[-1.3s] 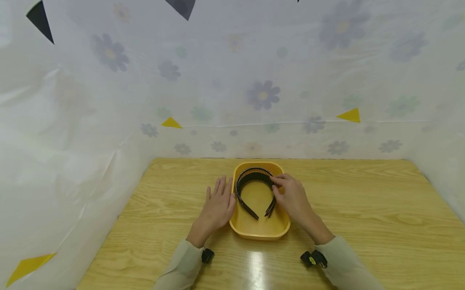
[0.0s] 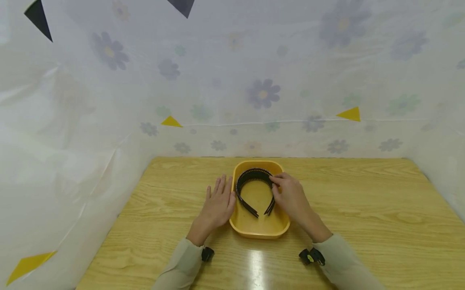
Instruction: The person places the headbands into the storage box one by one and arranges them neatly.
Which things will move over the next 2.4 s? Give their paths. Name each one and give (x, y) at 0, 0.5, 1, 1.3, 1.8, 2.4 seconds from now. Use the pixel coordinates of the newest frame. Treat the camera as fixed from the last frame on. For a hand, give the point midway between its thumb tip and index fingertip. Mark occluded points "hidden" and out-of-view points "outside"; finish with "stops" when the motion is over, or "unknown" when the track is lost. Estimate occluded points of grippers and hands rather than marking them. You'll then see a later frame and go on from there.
right hand: (273, 182) (272, 183) (273, 185) (272, 185) (272, 184) (283, 176)

